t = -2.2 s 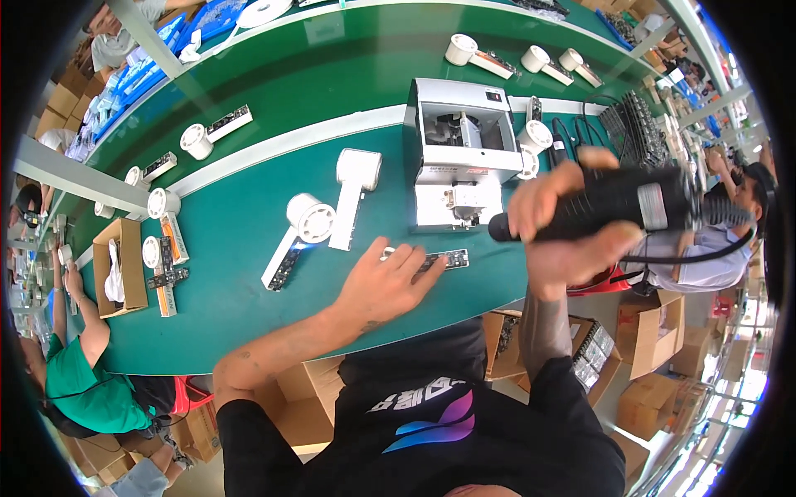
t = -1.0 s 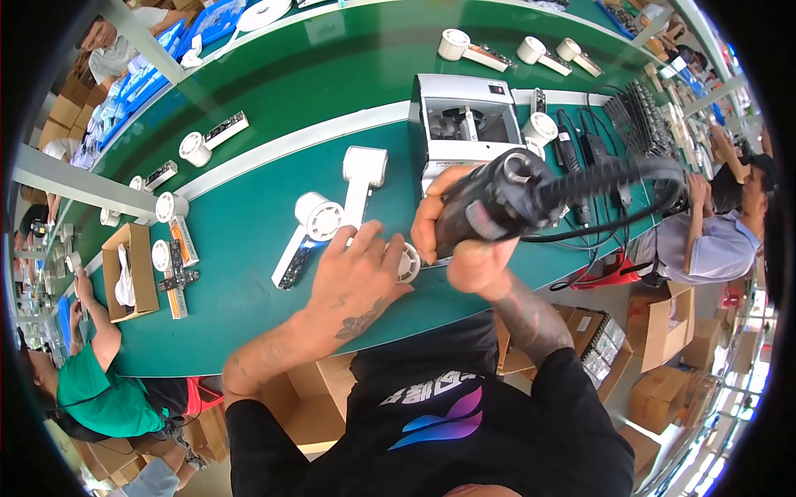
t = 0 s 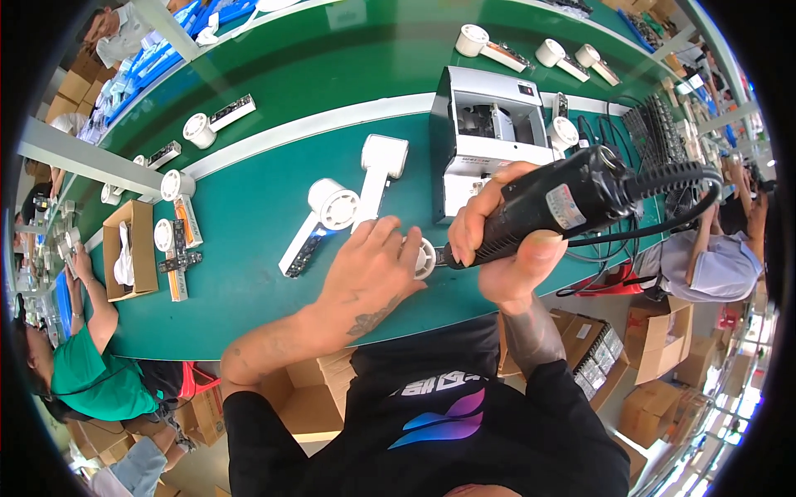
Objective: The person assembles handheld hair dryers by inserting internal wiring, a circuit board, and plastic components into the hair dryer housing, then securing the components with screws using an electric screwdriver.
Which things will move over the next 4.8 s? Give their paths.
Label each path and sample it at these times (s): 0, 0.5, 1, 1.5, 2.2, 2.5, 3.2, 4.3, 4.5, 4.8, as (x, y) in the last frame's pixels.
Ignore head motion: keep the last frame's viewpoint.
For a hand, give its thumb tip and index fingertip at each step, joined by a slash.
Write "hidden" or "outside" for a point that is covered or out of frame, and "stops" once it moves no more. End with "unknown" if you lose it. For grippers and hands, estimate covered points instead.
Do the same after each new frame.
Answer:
black corded electric screwdriver: (537, 209) (539, 224) (556, 267) (650, 273) (569, 234) (545, 250) (564, 246) (465, 266) (474, 263) (496, 240)
white dryer housing with circuit board: (435, 257) (434, 257) (433, 260) (428, 295) (292, 89) (315, 93) stops
white dryer housing with circuit board: (488, 48) (488, 48) (488, 48) (488, 48) (488, 48) (561, 28) (557, 99) (418, 257) (422, 258) (442, 268)
left hand: (413, 286)/(416, 234) (412, 287)/(415, 234) (420, 280)/(419, 234) (398, 307)/(407, 259) (292, 103)/(279, 78) (463, 53)/(474, 31) (377, 140)/(424, 116) (435, 291)/(443, 274) (436, 282)/(443, 259) (437, 284)/(443, 258)
right hand: (551, 250)/(499, 161) (533, 279)/(489, 185) (586, 314)/(534, 221) (695, 347)/(698, 236) (607, 210)/(571, 206) (570, 232)/(536, 230) (540, 263)/(534, 231) (465, 289)/(478, 249) (471, 286)/(483, 248) (477, 271)/(491, 243)

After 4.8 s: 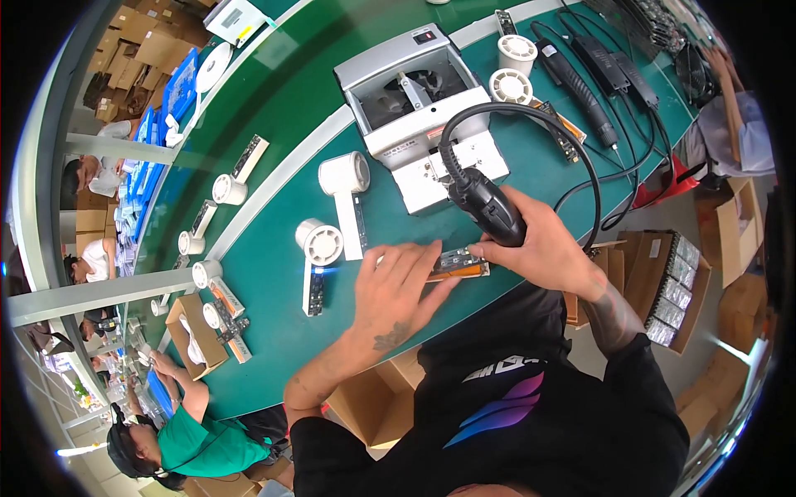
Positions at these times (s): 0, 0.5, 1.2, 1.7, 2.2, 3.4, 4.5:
black corded electric screwdriver: (488, 209) (491, 211) (492, 208) (492, 221) (502, 231) (491, 251) (507, 290)
left hand: (446, 276)/(437, 250) (454, 279)/(444, 249) (456, 294)/(449, 276) (422, 304)/(419, 290) (428, 293)/(421, 270) (445, 296)/(439, 273) (425, 302)/(418, 278)
right hand: (477, 252)/(485, 213) (477, 255)/(488, 221) (477, 253)/(484, 219) (480, 266)/(485, 229) (487, 275)/(488, 238) (478, 291)/(484, 249) (483, 303)/(499, 275)

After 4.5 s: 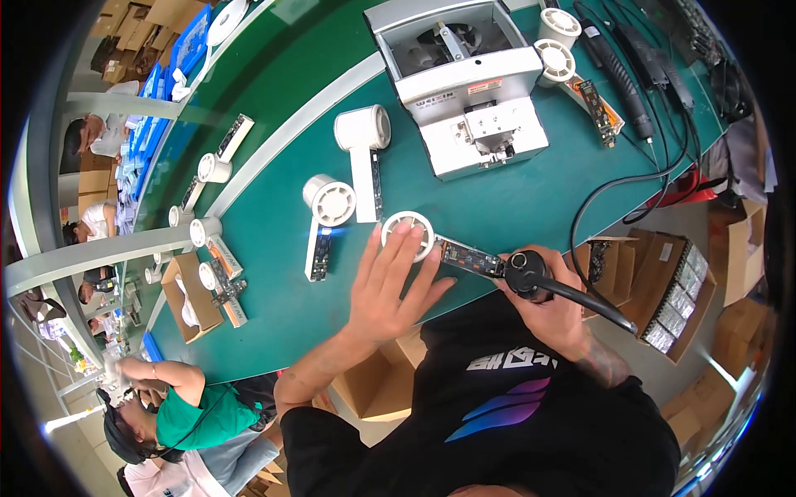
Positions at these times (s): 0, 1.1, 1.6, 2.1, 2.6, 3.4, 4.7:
black corded electric screwdriver: (527, 273) (515, 278) (511, 270) (516, 270) (487, 307) (529, 262) (530, 253)
left hand: (438, 276)/(435, 250) (427, 280)/(430, 253) (458, 278)/(453, 245) (460, 274)/(457, 246) (452, 272)/(453, 246) (448, 265)/(464, 249) (437, 270)/(444, 249)
right hand: (500, 284)/(520, 256) (495, 287)/(512, 254) (491, 281)/(512, 249) (490, 282)/(515, 246) (503, 291)/(504, 264) (494, 281)/(516, 252) (493, 274)/(513, 254)

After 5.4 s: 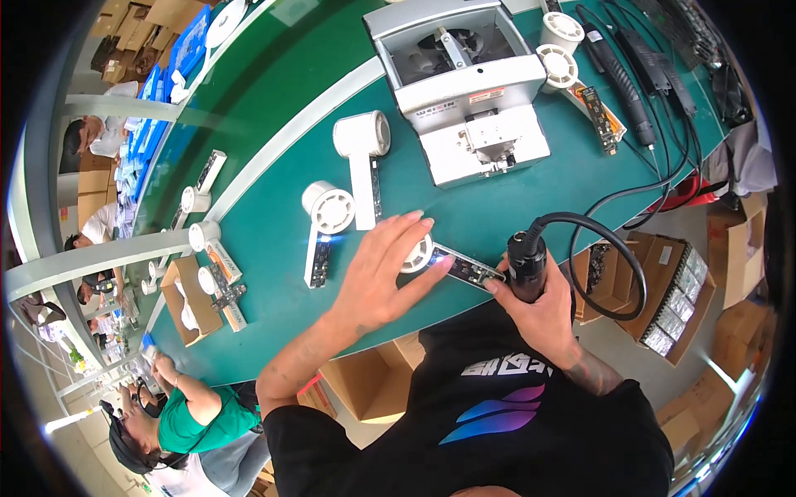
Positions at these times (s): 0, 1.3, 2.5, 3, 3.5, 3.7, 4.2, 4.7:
black corded electric screwdriver: (526, 265) (605, 100) (519, 7) (599, 137) (609, 252) (632, 229) (527, 70) (480, 126)
white dryer housing with circuit board: (442, 260) (456, 234) stops
left hand: (432, 272)/(450, 258) (441, 253)/(458, 225) (446, 252)/(457, 228) (446, 251)/(457, 227) (444, 252)/(459, 226) (445, 246)/(466, 219) (462, 262)/(435, 200) (455, 256)/(426, 204)
right hand: (489, 283)/(513, 266) (571, 129)/(547, 60) (472, 25)/(467, 62) (586, 165)/(549, 90) (566, 295)/(567, 164) (684, 321)/(616, 145) (482, 106)/(460, 42) (408, 200)/(412, 108)

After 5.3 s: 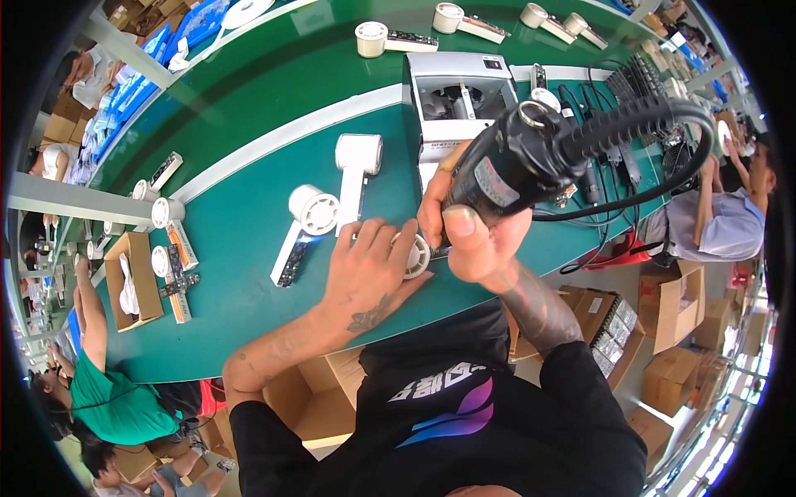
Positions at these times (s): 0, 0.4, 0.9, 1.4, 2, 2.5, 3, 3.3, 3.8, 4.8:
black corded electric screwdriver: (501, 171) (591, 107) (538, 169) (535, 195) (521, 204) (613, 217) (580, 248) (570, 264) (655, 206) (561, 163)
white dryer housing with circuit board: (430, 252) (436, 248) (433, 250) (428, 252) (426, 254) (402, 269) (228, 109) (218, 111) stops
white dryer housing with circuit board: (389, 41) (389, 41) (389, 41) (389, 41) (389, 41) (389, 41) (389, 41) (383, 17) (397, 93) hidden
left hand: (420, 275)/(414, 225) (421, 274)/(413, 222) (421, 274)/(414, 222) (421, 276)/(414, 223) (421, 275)/(415, 224) (388, 289)/(381, 240) (239, 121)/(219, 96) (359, 60)/(375, 42) (325, 160)/(353, 132) unknown
right hand: (448, 213)/(447, 168) (586, 101)/(538, 71) (510, 197)/(477, 145) (493, 231)/(474, 162) (472, 247)/(473, 176) (674, 241)/(619, 189) (575, 259)/(560, 212) (561, 292)/(550, 226) (684, 245)/(631, 151) (569, 198)/(525, 135)

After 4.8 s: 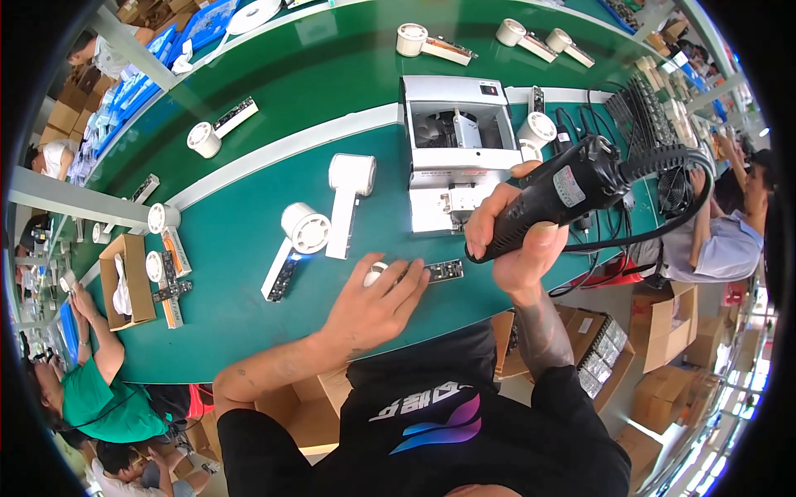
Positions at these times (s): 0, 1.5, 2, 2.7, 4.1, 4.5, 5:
black corded electric screwdriver: (551, 199) (552, 225) (561, 252) (518, 198) (541, 183) (497, 212) (487, 237)
right hand: (555, 238)/(518, 166) (559, 265)/(514, 189) (591, 297)/(529, 196) (525, 254)/(457, 155) (549, 230)/(492, 143) (499, 263)/(447, 181) (475, 305)/(433, 212)

